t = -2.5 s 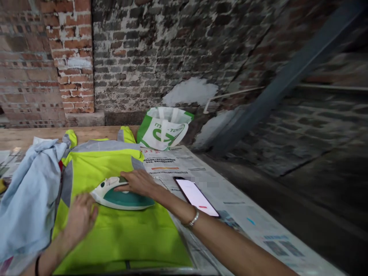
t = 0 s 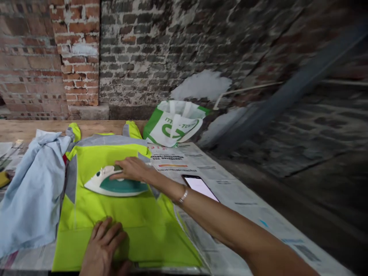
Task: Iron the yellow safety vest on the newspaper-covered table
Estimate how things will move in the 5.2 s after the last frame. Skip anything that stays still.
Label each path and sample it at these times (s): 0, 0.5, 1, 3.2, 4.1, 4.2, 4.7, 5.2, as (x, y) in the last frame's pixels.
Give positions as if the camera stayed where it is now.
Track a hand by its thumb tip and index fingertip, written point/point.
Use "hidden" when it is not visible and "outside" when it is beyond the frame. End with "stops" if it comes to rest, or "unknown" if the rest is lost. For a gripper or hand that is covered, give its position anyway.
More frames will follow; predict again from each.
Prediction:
white and teal iron: (117, 182) (121, 174) (123, 148) (134, 176) (132, 198) (134, 193) (134, 158) (130, 160)
left hand: (123, 258)/(127, 235) (122, 257)/(126, 234) (127, 261)/(126, 236) (140, 187)/(134, 171) (138, 217)/(129, 204) (139, 212)/(131, 200) (144, 167)/(133, 152) unknown
right hand: (109, 178)/(117, 171) (114, 169)/(122, 163) (115, 143)/(122, 139) (145, 182)/(143, 171) (145, 183)/(142, 172) stops

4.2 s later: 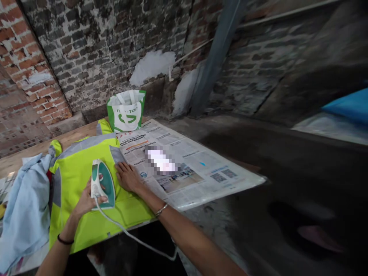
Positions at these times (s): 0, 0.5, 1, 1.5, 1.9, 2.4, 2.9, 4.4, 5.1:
white and teal iron: (102, 185) (100, 157) (97, 160) (93, 164) (104, 179) (98, 168) (94, 171) hidden (70, 191)
left hand: (106, 197)/(103, 191) (106, 162)/(101, 153) unknown

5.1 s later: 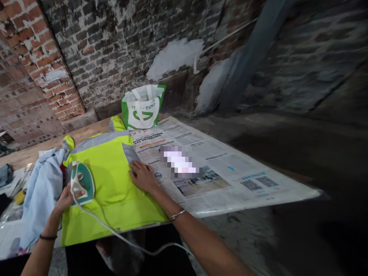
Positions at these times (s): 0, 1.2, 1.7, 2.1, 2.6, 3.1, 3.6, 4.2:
white and teal iron: (82, 182) hidden (115, 165) (117, 167) (113, 153) (87, 169) (95, 163) (113, 152)
right hand: (131, 171)/(128, 164) (142, 202)/(136, 193) (143, 201)/(136, 193) (143, 201)/(136, 193) (143, 200)/(136, 192) (128, 179)/(127, 177) (120, 173)/(123, 164) (125, 171)/(125, 163)

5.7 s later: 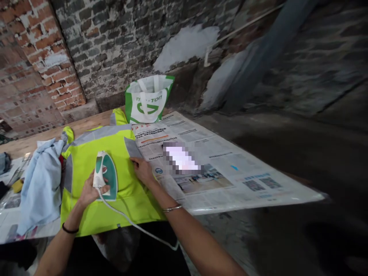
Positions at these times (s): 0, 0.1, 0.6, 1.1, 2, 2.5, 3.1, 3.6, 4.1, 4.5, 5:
white and teal iron: hidden (94, 179) (85, 176) (82, 160) (115, 142) (110, 159) (82, 155) (94, 161) (116, 144) (121, 168) (121, 164)
right hand: (135, 165)/(127, 160) (135, 165)/(127, 160) (136, 167)/(127, 162) (135, 166)/(126, 162) (130, 165)/(125, 161) (132, 164)/(125, 161) (132, 165)/(126, 162) (132, 165)/(125, 161) (136, 163)/(130, 161) (139, 164)/(133, 160) (153, 192)/(148, 184)

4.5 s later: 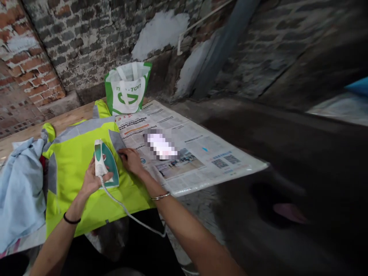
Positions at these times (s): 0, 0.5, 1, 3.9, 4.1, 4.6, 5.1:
white and teal iron: (106, 164) (105, 160) (94, 166) (97, 141) (83, 145) (65, 171) (63, 158)
left hand: (113, 174)/(107, 169) (116, 166)/(109, 158) (99, 175)/(92, 172) (97, 139)/(96, 138) (84, 143)/(83, 144) (68, 175)/(65, 172) (69, 160)/(63, 157)
right hand: (123, 157)/(117, 153) (138, 183)/(133, 175) (143, 183)/(135, 177) (126, 178)/(120, 169) stops

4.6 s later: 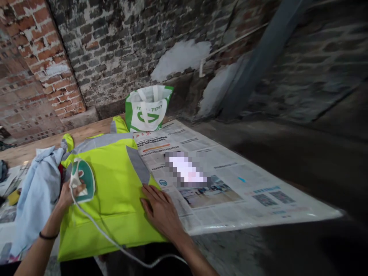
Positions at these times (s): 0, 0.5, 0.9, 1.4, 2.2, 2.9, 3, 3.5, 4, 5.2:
white and teal iron: (82, 180) (81, 166) (96, 162) (116, 155) (117, 152) (82, 169) (79, 167) (88, 162) (95, 174) (119, 153)
left hand: (85, 184)/(82, 181) (87, 169)/(81, 166) (102, 164)/(97, 159) (121, 160)/(116, 156) (124, 158)/(118, 152) (87, 171)/(83, 170) (84, 171)/(80, 170) (91, 165)/(87, 163) (98, 179)/(94, 177) (125, 156)/(119, 151)

